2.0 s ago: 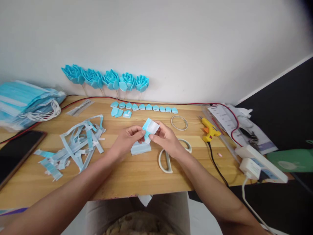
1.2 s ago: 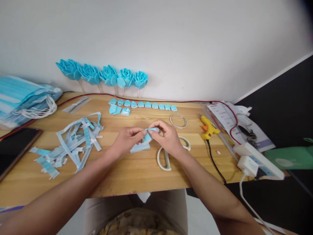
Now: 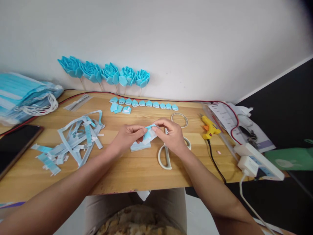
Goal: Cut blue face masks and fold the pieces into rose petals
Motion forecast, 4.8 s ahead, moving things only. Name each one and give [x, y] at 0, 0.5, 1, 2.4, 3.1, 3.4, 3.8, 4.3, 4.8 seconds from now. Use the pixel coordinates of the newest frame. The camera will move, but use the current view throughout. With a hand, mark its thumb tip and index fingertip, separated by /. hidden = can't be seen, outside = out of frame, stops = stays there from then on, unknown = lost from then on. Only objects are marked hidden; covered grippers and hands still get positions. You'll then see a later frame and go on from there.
blue mask piece folded into a petal: [150, 133] [146, 135] [147, 135] [151, 127] [151, 127] [153, 133] [149, 126] [150, 127] [148, 125]
left hand: [150, 128]/[142, 140] [147, 128]/[143, 137] [150, 127]/[144, 138] [148, 128]/[145, 134] [149, 130]/[146, 135] [150, 132]/[146, 139] [148, 128]/[143, 135] stops

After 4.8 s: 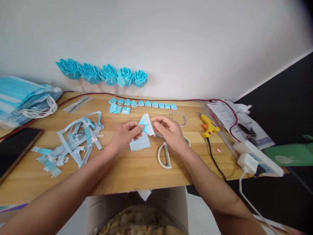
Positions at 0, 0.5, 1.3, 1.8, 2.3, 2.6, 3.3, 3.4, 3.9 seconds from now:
blue mask piece folded into a petal: [146, 125] [143, 122] [147, 127] [143, 123] [145, 123] [146, 124] [148, 132] stops
left hand: [146, 126]/[141, 135] [142, 123]/[137, 134] [148, 128]/[143, 135] [145, 124]/[141, 132] [147, 128]/[141, 134] [149, 129]/[143, 136] [151, 135]/[143, 141] [150, 135]/[143, 141] [151, 134]/[144, 137]
right hand: [155, 124]/[151, 122] [151, 130]/[148, 132] [153, 126]/[149, 115] [149, 130]/[146, 131] [148, 130]/[149, 125] [149, 130]/[148, 117] [148, 131]/[147, 129] [148, 131]/[148, 130] [153, 130]/[144, 128]

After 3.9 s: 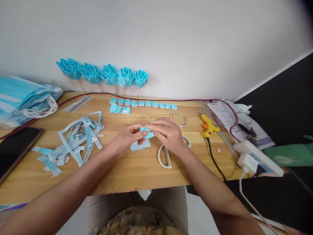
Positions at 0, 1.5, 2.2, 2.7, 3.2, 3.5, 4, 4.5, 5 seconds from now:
blue mask piece folded into a petal: [146, 132] [144, 125] [144, 126] [144, 126] [144, 127] [145, 127] [145, 128] [148, 126] [148, 126]
left hand: [152, 134]/[145, 137] [147, 127]/[143, 133] [145, 128]/[141, 134] [146, 128]/[141, 134] [147, 129]/[141, 136] [148, 130]/[145, 135] [147, 130]/[142, 136] [146, 126]/[143, 133] [148, 126]/[143, 132]
right hand: [154, 130]/[144, 128] [149, 131]/[147, 131] [149, 128]/[152, 130] [149, 128]/[151, 125] [148, 129]/[149, 129] [149, 129]/[149, 122] [153, 124]/[146, 123] [152, 125]/[151, 126] [151, 125]/[151, 126]

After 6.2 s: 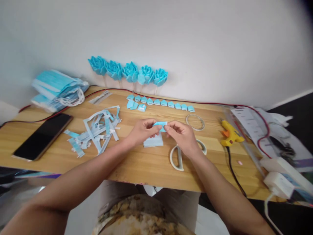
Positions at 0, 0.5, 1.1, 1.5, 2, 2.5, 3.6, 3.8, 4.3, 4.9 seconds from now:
small white tape piece: hidden hidden hidden [171, 135] [172, 136] [180, 132] hidden hidden hidden [162, 129]
right hand: [164, 127]/[165, 130] [163, 127]/[163, 129] [173, 121]/[172, 125] [183, 133]/[178, 133] [178, 137]/[175, 138] [184, 132]/[181, 134] [169, 130]/[165, 128] [169, 130]/[164, 128] [167, 131]/[162, 129] [171, 128]/[166, 119]

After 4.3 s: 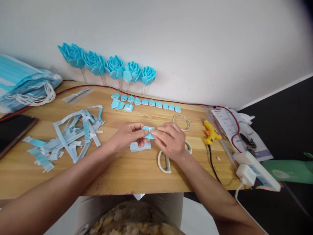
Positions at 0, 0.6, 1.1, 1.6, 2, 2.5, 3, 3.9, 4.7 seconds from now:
left hand: [152, 132]/[146, 136] [151, 132]/[144, 138] [151, 132]/[147, 137] [152, 133]/[148, 136] [150, 127]/[145, 134] [151, 139]/[144, 143] [150, 132]/[145, 136] stops
right hand: [155, 133]/[150, 133] [160, 131]/[154, 121] [154, 135]/[149, 123] [153, 135]/[150, 120] [155, 132]/[152, 119] [155, 131]/[151, 120] [160, 129]/[156, 117] [172, 137]/[169, 137] [171, 136]/[168, 135]

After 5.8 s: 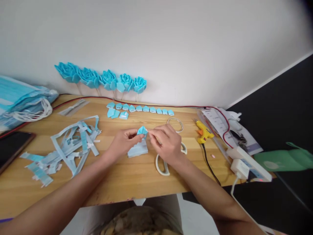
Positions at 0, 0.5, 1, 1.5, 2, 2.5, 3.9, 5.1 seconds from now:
blue mask piece folded into a petal: [142, 132] [143, 132] [142, 133] [146, 135] [145, 137] [146, 138] [146, 132] [147, 131]
right hand: [152, 134]/[147, 133] [152, 135]/[146, 134] [149, 139]/[143, 134] [150, 137]/[146, 125] [152, 134]/[146, 125] [151, 133]/[147, 125] [150, 136]/[151, 141] [152, 133]/[151, 140]

